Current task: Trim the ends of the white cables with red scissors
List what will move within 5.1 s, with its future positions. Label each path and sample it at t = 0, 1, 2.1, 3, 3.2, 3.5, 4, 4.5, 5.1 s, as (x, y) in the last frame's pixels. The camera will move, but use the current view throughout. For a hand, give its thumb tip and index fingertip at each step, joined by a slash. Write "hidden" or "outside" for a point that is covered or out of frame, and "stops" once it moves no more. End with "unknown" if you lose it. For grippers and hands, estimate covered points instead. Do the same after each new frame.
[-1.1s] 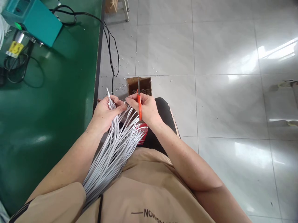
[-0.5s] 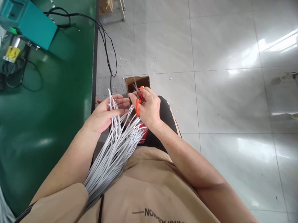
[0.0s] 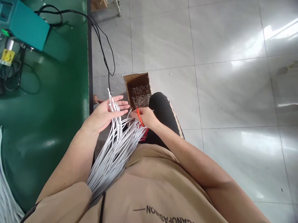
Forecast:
red scissors: (139, 116) (140, 105) (133, 110) (138, 103) (139, 104) (142, 104) (136, 103) (130, 102) (134, 106)
left hand: (126, 111)/(123, 97) (125, 110)/(124, 100) (129, 111)/(119, 106) (130, 113)/(119, 104) (129, 112)/(119, 104) (128, 108)/(118, 104) (127, 110)/(125, 102) (127, 114)/(130, 106) (126, 107)/(114, 106)
right hand: (130, 113)/(133, 117) (128, 104)/(129, 107) (131, 112)/(137, 116) (126, 106)/(126, 105) (127, 106)/(126, 106) (128, 100)/(133, 107) (124, 104)/(127, 107) (127, 103)/(126, 106) (130, 107)/(134, 112)

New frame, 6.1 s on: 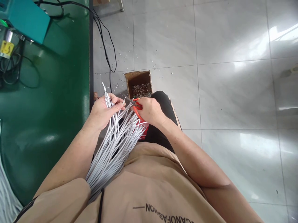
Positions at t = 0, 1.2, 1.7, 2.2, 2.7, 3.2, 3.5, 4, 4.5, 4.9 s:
red scissors: (135, 105) (137, 100) (134, 101) (135, 105) (135, 106) (140, 97) stops
left hand: (126, 105)/(113, 105) (128, 110)/(123, 99) (128, 107)/(125, 100) (128, 108)/(115, 104) (128, 108)/(116, 104) stops
right hand: (133, 106)/(137, 110) (130, 100)/(131, 103) (130, 103)/(131, 107) (134, 107)/(138, 111) (135, 108)/(140, 110) (130, 100)/(129, 101) (128, 101)/(127, 102) (128, 102)/(127, 102) (127, 102)/(129, 104) (127, 100)/(128, 105)

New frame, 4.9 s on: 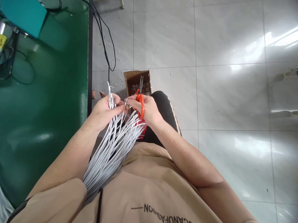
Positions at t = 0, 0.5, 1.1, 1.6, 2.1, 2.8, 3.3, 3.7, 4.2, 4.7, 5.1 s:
red scissors: (141, 99) (139, 99) (134, 106) (134, 107) (134, 107) (139, 102) (140, 100) (138, 99) (145, 98) (140, 102) (136, 107)
left hand: (128, 107)/(117, 104) (128, 105)/(118, 103) (126, 104)/(122, 98) (126, 105)/(120, 97) (127, 105)/(121, 98) (127, 104)/(121, 97) (129, 106)/(121, 97) (126, 104)/(123, 96) (126, 103)/(122, 97) (129, 107)/(122, 97) (127, 106)/(126, 98)
right hand: (127, 100)/(127, 104) (125, 99)/(126, 105) (134, 108)/(137, 111) (133, 108)/(138, 111) (132, 108)/(137, 111) (133, 103)/(134, 107) (128, 102)/(127, 102) (125, 102)/(131, 108) (133, 94)/(135, 100) (130, 100)/(130, 104) (138, 106)/(141, 109)

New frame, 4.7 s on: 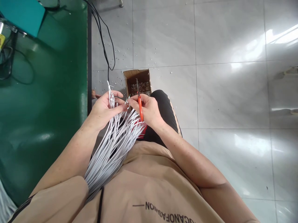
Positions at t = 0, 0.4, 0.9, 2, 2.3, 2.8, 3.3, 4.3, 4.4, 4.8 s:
red scissors: (140, 101) (136, 106) (136, 107) (139, 101) (136, 106) (135, 108) (140, 100) (141, 99) (142, 100) (145, 99)
left hand: (129, 106)/(122, 96) (127, 105)/(126, 97) (129, 106)/(128, 98) (127, 109)/(125, 96) (127, 107)/(121, 97) (128, 109)/(121, 99) (129, 109)/(120, 99) (128, 110)/(120, 100) (128, 110)/(119, 100) (128, 109)/(126, 98)
right hand: (130, 100)/(130, 104) (139, 105)/(141, 108) (141, 107)/(142, 110) (126, 97)/(132, 109) (134, 108)/(138, 112) (134, 109)/(138, 112) (132, 103)/(130, 105) (127, 97)/(130, 104) (126, 98)/(129, 105) (137, 96)/(136, 101)

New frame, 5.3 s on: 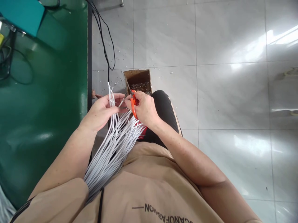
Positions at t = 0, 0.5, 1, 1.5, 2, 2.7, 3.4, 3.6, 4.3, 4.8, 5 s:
red scissors: (133, 99) (136, 103) (133, 106) (140, 97) (139, 98) (140, 97) (138, 97) (127, 94) (134, 99) (131, 102) (131, 103)
left hand: (125, 109)/(125, 97) (125, 105)/(111, 104) (125, 106)/(112, 105) (125, 106)/(114, 104) (125, 106)/(115, 104) (125, 106)/(114, 103) (126, 103)/(127, 97) (129, 103)/(129, 101) (124, 101)/(119, 92) (125, 103)/(117, 98) (125, 102)/(116, 99)
right hand: (127, 100)/(128, 105) (131, 104)/(137, 109) (132, 108)/(137, 110) (130, 98)/(129, 101) (124, 100)/(124, 103) (129, 97)/(131, 101) (130, 96)/(130, 97) (123, 95)/(123, 97) (126, 100)/(135, 106) (129, 104)/(135, 108) (129, 104)/(134, 108)

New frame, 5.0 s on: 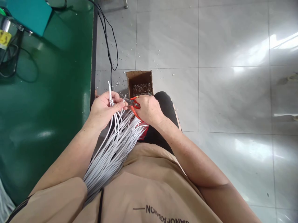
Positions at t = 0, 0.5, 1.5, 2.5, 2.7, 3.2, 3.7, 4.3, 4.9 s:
red scissors: (133, 103) (138, 97) (142, 96) (137, 101) (139, 100) (134, 104) (134, 105) (137, 99) (144, 97)
right hand: (131, 105)/(135, 108) (129, 97)/(128, 98) (133, 94)/(133, 99) (126, 101)/(128, 103) (129, 99)/(129, 102) (134, 106)/(137, 108) (134, 106)/(138, 109) (129, 99)/(128, 101) (130, 98)/(129, 99)

